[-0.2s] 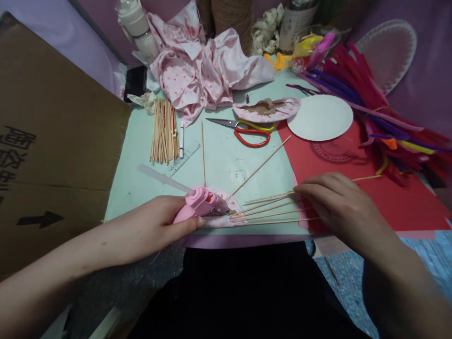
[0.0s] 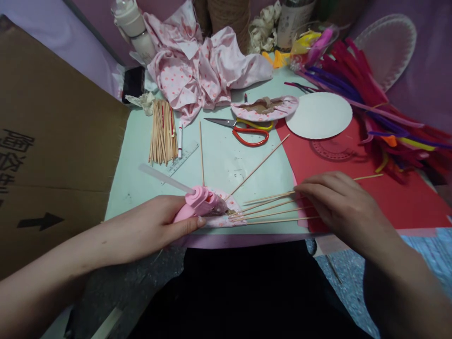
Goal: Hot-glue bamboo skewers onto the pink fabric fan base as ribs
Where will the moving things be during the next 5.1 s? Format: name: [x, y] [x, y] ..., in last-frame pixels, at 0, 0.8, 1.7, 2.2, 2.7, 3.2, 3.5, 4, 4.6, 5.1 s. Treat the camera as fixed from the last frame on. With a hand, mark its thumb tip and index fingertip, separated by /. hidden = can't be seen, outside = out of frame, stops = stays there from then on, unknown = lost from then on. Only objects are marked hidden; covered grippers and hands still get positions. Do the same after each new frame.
pink hot glue gun: [201, 202] hidden [208, 198] [212, 196] [215, 195] [198, 198] [188, 196] stops
bamboo skewer: [309, 190] [311, 192] [313, 192] [316, 192] [316, 192] [309, 190] [291, 188] [280, 189] [276, 189] [275, 190]
right hand: [306, 198]/[293, 196] [309, 200]/[295, 197] [312, 199]/[296, 196] [317, 198]/[300, 194] [318, 199]/[301, 195] [308, 198]/[292, 195] [292, 195]/[277, 192] [282, 194]/[269, 195] [271, 197]/[259, 196] [251, 208]/[242, 209]

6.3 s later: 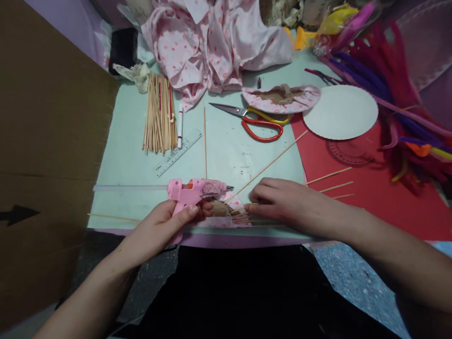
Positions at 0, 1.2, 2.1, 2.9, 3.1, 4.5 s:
left hand: [202, 206]/[196, 227] [202, 201]/[202, 211] [204, 205]/[206, 220] [203, 203]/[207, 218] [202, 203]/[209, 215] [201, 204]/[205, 217]
right hand: [257, 211]/[251, 211] [259, 237]/[250, 230] [263, 209]/[245, 208] [256, 212]/[251, 208] stops

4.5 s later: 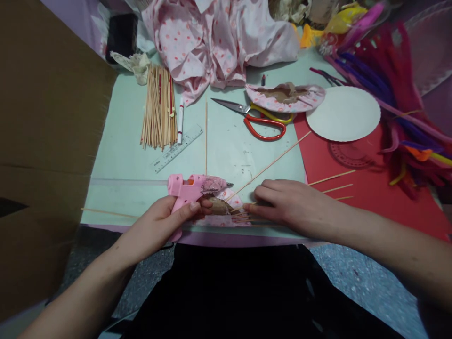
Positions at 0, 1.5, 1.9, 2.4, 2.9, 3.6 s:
right hand: [255, 210]/[250, 206] [255, 209]/[252, 206] [255, 210]/[251, 206] [255, 211]/[250, 207] [261, 209]/[246, 205] [252, 150]/[239, 154]

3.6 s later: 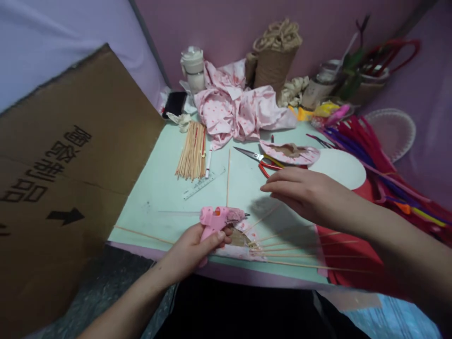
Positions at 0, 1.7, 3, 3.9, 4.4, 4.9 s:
pink hot glue gun: [218, 219] [215, 223] [221, 228] hidden hidden [242, 224]
bamboo skewer: hidden hidden [335, 208] [340, 219] stops
left hand: [226, 231]/[231, 237] [219, 234]/[228, 230] [229, 247]/[217, 259] unknown

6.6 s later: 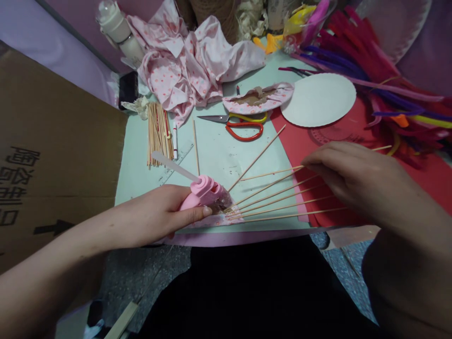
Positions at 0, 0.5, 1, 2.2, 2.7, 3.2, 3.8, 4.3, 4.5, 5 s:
pink hot glue gun: hidden [193, 190] [171, 198] [181, 194] stops
bamboo skewer: [314, 164] [311, 162] [275, 178] [267, 180] [265, 178] [266, 178] [266, 178] [267, 178] [266, 178] [257, 177]
right hand: [317, 165]/[308, 173] [315, 167]/[301, 171] [281, 181]/[267, 185] [253, 192]/[246, 194] [242, 198]/[243, 199] [242, 199]/[241, 200] [241, 199]/[244, 202] [239, 200]/[242, 203] [239, 200]/[239, 203] [271, 172]/[248, 173]

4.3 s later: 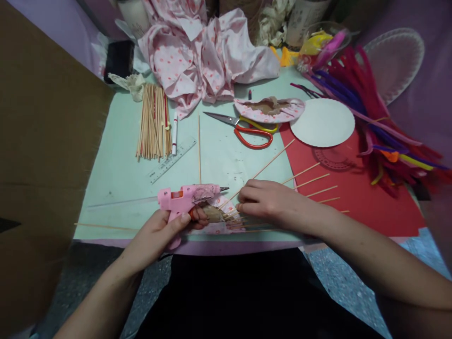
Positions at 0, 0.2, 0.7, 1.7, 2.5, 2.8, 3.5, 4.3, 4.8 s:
pink hot glue gun: [185, 199] [184, 199] [185, 199] [163, 203] [176, 201] [178, 200] [179, 200] [161, 210] [132, 221]
bamboo skewer: [274, 189] [273, 189] [274, 189] [263, 191] [265, 190] [269, 187] [264, 188] [236, 191] hidden
left hand: [194, 211]/[205, 220] [194, 211]/[205, 220] [195, 210]/[205, 220] [175, 214]/[192, 222] [187, 212]/[205, 213] [187, 211]/[205, 212] [187, 212]/[205, 212] [168, 218]/[187, 224] [137, 229]/[159, 237]
right hand: [244, 209]/[243, 211] [244, 209]/[241, 211] [290, 188]/[264, 184] [246, 194]/[244, 198] [249, 209]/[237, 208] [248, 211]/[237, 208] [250, 210]/[237, 208] [192, 146]/[198, 149] unknown

